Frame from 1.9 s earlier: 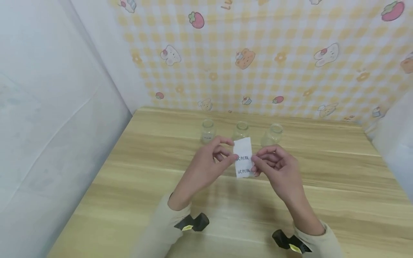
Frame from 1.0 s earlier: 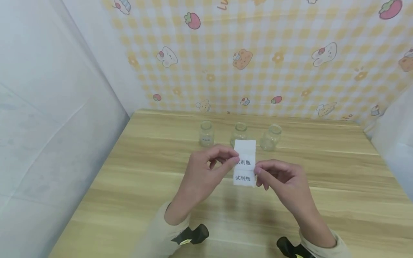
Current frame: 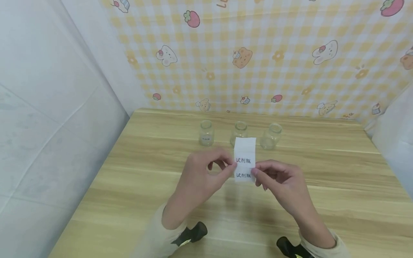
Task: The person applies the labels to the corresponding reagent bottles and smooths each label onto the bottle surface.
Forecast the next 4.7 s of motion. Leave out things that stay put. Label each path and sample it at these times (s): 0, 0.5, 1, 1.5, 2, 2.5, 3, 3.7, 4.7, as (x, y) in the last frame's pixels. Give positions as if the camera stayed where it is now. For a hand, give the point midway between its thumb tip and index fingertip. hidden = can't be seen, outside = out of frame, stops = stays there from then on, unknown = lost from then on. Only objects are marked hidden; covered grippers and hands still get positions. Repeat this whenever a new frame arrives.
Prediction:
white label backing strip: (245, 161) (245, 159) (248, 160) (250, 161) (250, 161) (250, 161) (245, 166) (238, 170) (233, 199)
small white label with Chinese writing: (244, 161) (243, 161) (244, 161) (246, 161) (247, 162) (247, 162) (241, 161) (224, 148) (241, 160)
left hand: (232, 167) (243, 172) (246, 173) (246, 172) (246, 172) (245, 169) (237, 161) (216, 148) (233, 161)
right hand: (252, 172) (250, 173) (248, 174) (249, 175) (248, 176) (248, 174) (247, 173) (241, 181) (246, 166)

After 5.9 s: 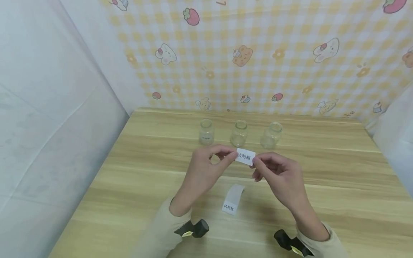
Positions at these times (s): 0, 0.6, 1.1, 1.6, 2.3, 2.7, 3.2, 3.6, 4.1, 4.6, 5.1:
small white label with Chinese writing: (245, 156) (246, 156) (247, 153) (247, 145) (243, 128) (242, 132) (241, 137) (241, 139) (240, 143) stops
left hand: (236, 155) (238, 156) (238, 154) (239, 146) (237, 128) (236, 132) (235, 137) (235, 140) (234, 144) stops
right hand: (252, 164) (253, 158) (253, 157) (250, 150) (249, 130) (246, 133) (244, 139) (244, 142) stops

